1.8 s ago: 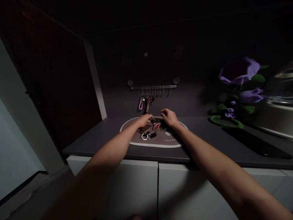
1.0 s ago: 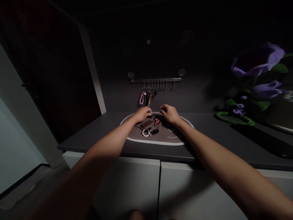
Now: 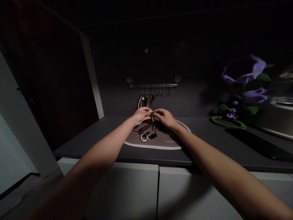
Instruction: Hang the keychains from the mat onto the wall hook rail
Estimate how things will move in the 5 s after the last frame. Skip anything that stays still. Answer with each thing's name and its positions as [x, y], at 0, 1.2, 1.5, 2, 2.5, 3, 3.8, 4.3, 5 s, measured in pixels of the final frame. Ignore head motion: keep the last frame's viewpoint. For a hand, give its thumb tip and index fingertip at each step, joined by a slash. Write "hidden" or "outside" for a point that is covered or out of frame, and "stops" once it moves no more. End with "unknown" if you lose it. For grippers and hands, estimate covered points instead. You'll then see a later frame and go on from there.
small dark key bunch: [153, 116] [155, 110] [156, 104] [155, 96] [154, 96] [154, 97] stops
left hand: [153, 111]/[151, 111] [154, 108]/[153, 108] [151, 110]/[151, 110] [151, 112]/[152, 113] [150, 112]/[151, 113] [149, 112]/[150, 113] [150, 114]/[151, 114] [151, 115]/[152, 115] [153, 118]/[155, 118]
right hand: [154, 113]/[152, 112] [158, 107]/[157, 109] [158, 100]/[158, 102] [158, 90]/[157, 92] [158, 91]/[157, 92] [158, 92]/[157, 93] [157, 96]/[156, 95] [156, 98]/[156, 95] [157, 100]/[157, 97]

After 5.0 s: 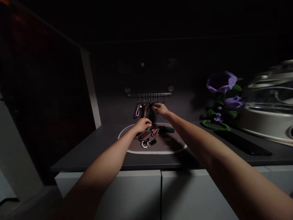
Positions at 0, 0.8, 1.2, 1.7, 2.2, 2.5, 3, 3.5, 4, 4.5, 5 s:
black fob keychain: hidden hidden hidden [149, 131] [148, 123] [148, 121] [147, 115] [146, 113] [146, 112] [151, 118] [157, 119]
left hand: [151, 125]/[152, 124] [152, 130]/[152, 127] [151, 132]/[151, 129] [149, 132]/[149, 133] [144, 123]/[146, 123] [142, 118]/[145, 119] [142, 114]/[143, 112] [142, 113]/[143, 110] [139, 113]/[141, 111] [143, 119]/[145, 117] [152, 125]/[153, 124]
right hand: [154, 108]/[153, 104] [156, 116]/[155, 112] [159, 122]/[156, 118] [158, 121]/[155, 118] [157, 121]/[155, 118] [157, 121]/[155, 118] [153, 120]/[152, 118] [151, 119]/[149, 118] [153, 117]/[153, 118] [159, 112]/[158, 114] [160, 109]/[159, 112]

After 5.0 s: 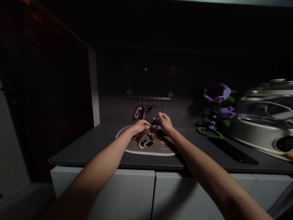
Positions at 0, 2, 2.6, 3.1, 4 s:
black fob keychain: [155, 122] [153, 113] stops
brown leather keychain with silver ring: [143, 142] [143, 142] [143, 142] [143, 142] [140, 135]
left hand: [150, 128]/[151, 126] [144, 120]/[145, 119] [145, 129]/[144, 129] [144, 137]/[139, 137] [136, 116]/[135, 118]
right hand: [159, 112]/[158, 115] [157, 108]/[155, 107] [155, 122]/[153, 119] [152, 129]/[149, 126] [148, 127]/[146, 126]

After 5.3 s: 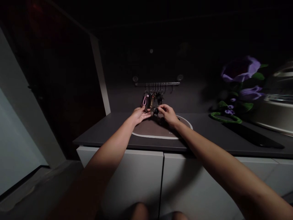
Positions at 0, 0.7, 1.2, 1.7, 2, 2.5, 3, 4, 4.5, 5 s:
brown leather keychain with silver ring: [154, 112] [162, 110] [165, 104] [164, 98] [164, 99] [163, 98] [164, 99] [167, 99] stops
left hand: [145, 106]/[146, 107] [157, 113]/[155, 116] [156, 113]/[156, 115] [155, 113]/[156, 115] [155, 113]/[155, 116] [155, 113]/[155, 115] [155, 114]/[156, 115] [167, 116]/[166, 115] [166, 117]/[165, 120] [164, 114]/[163, 116]
right hand: [158, 108]/[158, 108] [165, 102]/[165, 104] [168, 93]/[168, 96] [166, 86]/[164, 89] [166, 87]/[165, 90] [166, 91]/[165, 93] [167, 96]/[167, 95] [174, 113]/[171, 111] stops

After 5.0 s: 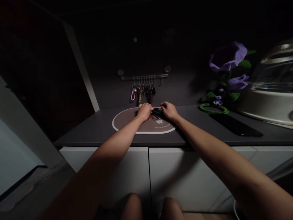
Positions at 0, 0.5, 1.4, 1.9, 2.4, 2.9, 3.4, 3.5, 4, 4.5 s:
large key bunch with braided strap: [156, 113] [153, 112] [151, 107] [150, 106] [153, 108] [155, 110] [153, 109] [153, 108] [157, 102] [158, 92]
left hand: [152, 108]/[152, 110] [149, 105]/[149, 109] [147, 100]/[149, 101] [148, 99]/[149, 100] [150, 98]/[150, 100] [154, 98]/[155, 98] [153, 99]/[153, 99] [153, 98]/[153, 98] [151, 97]/[152, 96] [148, 98]/[151, 100]
right hand: [162, 107]/[159, 105] [161, 104]/[158, 102] [156, 105]/[154, 102] [152, 108]/[151, 106] [156, 102]/[156, 103] [159, 99]/[158, 101] [155, 99]/[154, 101] [155, 100]/[154, 101] [158, 90]/[159, 94] [160, 79]/[159, 82]

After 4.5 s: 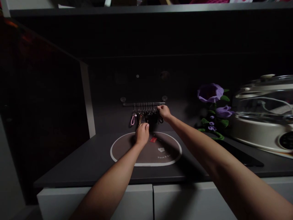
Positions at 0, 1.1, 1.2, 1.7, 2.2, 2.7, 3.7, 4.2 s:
red tag keychain: [153, 140] [153, 140] [153, 140] [153, 140] [153, 140] [154, 139] [153, 132] [155, 133]
left hand: [148, 124]/[150, 125] [147, 127]/[150, 128] [147, 127]/[150, 128] [152, 134]/[153, 132] [157, 142]/[155, 139] [153, 138]/[154, 140] [149, 129]/[151, 129] [151, 131]/[153, 133]
right hand: [157, 106]/[157, 109] [157, 110]/[156, 111] [157, 110]/[156, 111] [160, 119]/[159, 118] [162, 135]/[159, 134] [161, 135]/[158, 135] [157, 133]/[155, 133] [159, 128]/[159, 129]

